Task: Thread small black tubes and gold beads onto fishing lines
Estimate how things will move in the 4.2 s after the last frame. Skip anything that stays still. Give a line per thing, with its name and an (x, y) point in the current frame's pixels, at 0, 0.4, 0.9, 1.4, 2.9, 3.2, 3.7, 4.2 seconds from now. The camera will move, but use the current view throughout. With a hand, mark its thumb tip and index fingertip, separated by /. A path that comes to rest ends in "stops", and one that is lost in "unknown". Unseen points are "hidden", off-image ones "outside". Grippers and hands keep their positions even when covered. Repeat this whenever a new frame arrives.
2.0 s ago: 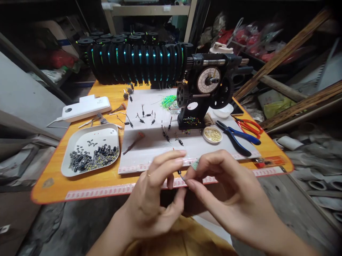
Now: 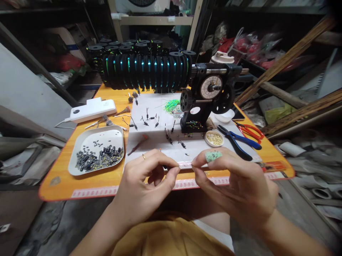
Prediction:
left hand: (174, 168)/(178, 174) (175, 166)/(180, 171) (177, 170)/(183, 172) (170, 165)/(175, 168) (169, 163)/(176, 168) (165, 164)/(171, 169) (179, 175)/(167, 171) (168, 172)/(166, 173)
right hand: (199, 170)/(205, 176) (190, 176)/(185, 184) (191, 176)/(194, 186) (177, 165)/(175, 166) (181, 164)/(177, 170) (178, 166)/(176, 174) (176, 168)/(171, 172) (179, 173)/(170, 171)

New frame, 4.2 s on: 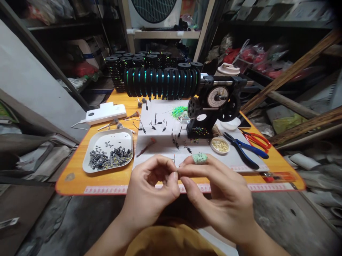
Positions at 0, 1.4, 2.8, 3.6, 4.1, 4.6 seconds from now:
fishing line with black tube: hidden hidden (175, 170) (173, 171) (180, 174) (170, 164)
left hand: (176, 173)/(175, 174) (174, 176)/(178, 181) (176, 183)/(179, 186) (178, 188)/(181, 190) (180, 188)/(181, 188) (171, 178)/(180, 176)
right hand: (187, 174)/(179, 171) (184, 176)/(184, 182) (184, 182)/(180, 185) (179, 188)/(178, 190) (194, 188)/(182, 188) (187, 176)/(184, 177)

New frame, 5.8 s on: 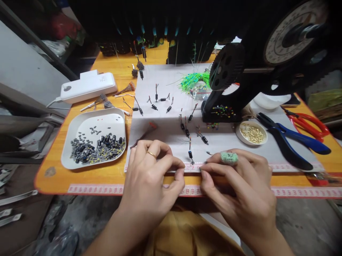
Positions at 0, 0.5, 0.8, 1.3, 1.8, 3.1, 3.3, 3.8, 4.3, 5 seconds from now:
red-handled scissors: (307, 124) (307, 124) (307, 124) (307, 124) (307, 124) (307, 124) (307, 124) (307, 124) (307, 124) (332, 243)
fishing line with black tube: (190, 154) (197, 151) (198, 151) (198, 154) (205, 151) (226, 191) (232, 185) (204, 192) (212, 175) (197, 178)
left hand: (175, 166)/(180, 169) (177, 164)/(181, 167) (177, 162)/(182, 168) (176, 164)/(183, 167) (175, 165)/(183, 168) (248, 204)/(251, 218) (262, 203)/(251, 218) (240, 229)/(239, 236) (261, 200)/(240, 197) (224, 201)/(233, 209)
right hand: (207, 166)/(204, 168) (209, 165)/(207, 169) (213, 165)/(209, 168) (219, 167)/(213, 169) (220, 165)/(217, 170) (244, 231)/(238, 235) (244, 250)/(236, 248) (246, 249)/(232, 236) (246, 225)/(238, 234) (314, 227)/(290, 187)

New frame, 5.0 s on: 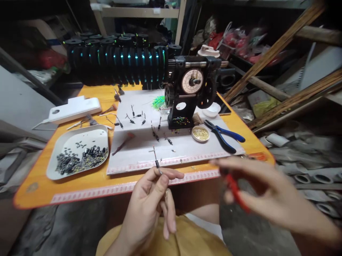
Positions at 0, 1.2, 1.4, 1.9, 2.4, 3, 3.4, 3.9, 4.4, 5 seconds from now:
red-handled scissors: (234, 189) (258, 136) (241, 126) stops
fishing line with black tube: (157, 164) (154, 171) (161, 171) (158, 168) hidden hidden hidden hidden hidden hidden
left hand: (171, 173)/(180, 180) (165, 181)/(171, 191) (166, 183)/(173, 179) (162, 183)/(173, 194) (165, 197)/(166, 223) (157, 167)/(166, 186) (161, 187)/(176, 216) (153, 171)/(155, 160) (149, 106)/(156, 115) (140, 143)/(146, 147)
right hand: (226, 183)/(212, 161) (244, 134)/(251, 127) (241, 119)/(238, 118) (155, 156)/(148, 153) (148, 153)/(149, 170) (159, 146)/(157, 161) (157, 150)/(156, 164) (155, 155)/(152, 165) (169, 151)/(161, 147) (171, 157)/(168, 147)

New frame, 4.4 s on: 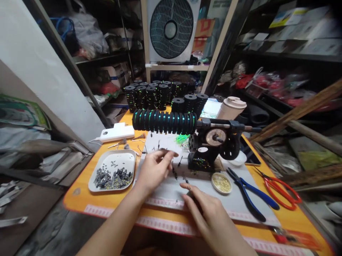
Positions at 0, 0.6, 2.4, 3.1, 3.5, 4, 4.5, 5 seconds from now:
left hand: (176, 151)/(180, 157) (163, 183)/(167, 185) (116, 163)/(116, 165) (150, 235)/(148, 230) (152, 241)/(149, 225) (154, 243)/(150, 223) (153, 240)/(146, 213) (154, 241)/(141, 216)
right hand: (187, 196)/(179, 188) (188, 203)/(186, 190) (160, 231)/(155, 235) (157, 253)/outside outside outside (162, 251)/outside (158, 242)/outside

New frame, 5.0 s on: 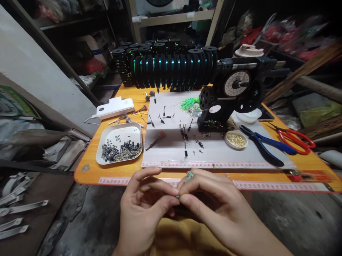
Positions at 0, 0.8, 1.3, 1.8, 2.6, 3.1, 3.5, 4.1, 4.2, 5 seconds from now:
fishing line with black tube: (186, 154) hidden hidden (186, 147) (184, 152) (185, 151) (181, 151) (182, 152) (185, 152) (178, 153)
small gold bead: hidden hidden hidden hidden hidden (200, 197) (199, 197) (200, 199) (201, 199) (198, 212)
right hand: (183, 195)/(182, 207) (221, 155)/(211, 151) (241, 135)/(235, 138) (249, 135)/(241, 137) (214, 196)/(201, 193) (202, 201)/(206, 202) (202, 201)/(204, 205) (206, 202)/(204, 207) (205, 200)/(203, 207) (213, 214)/(206, 205)

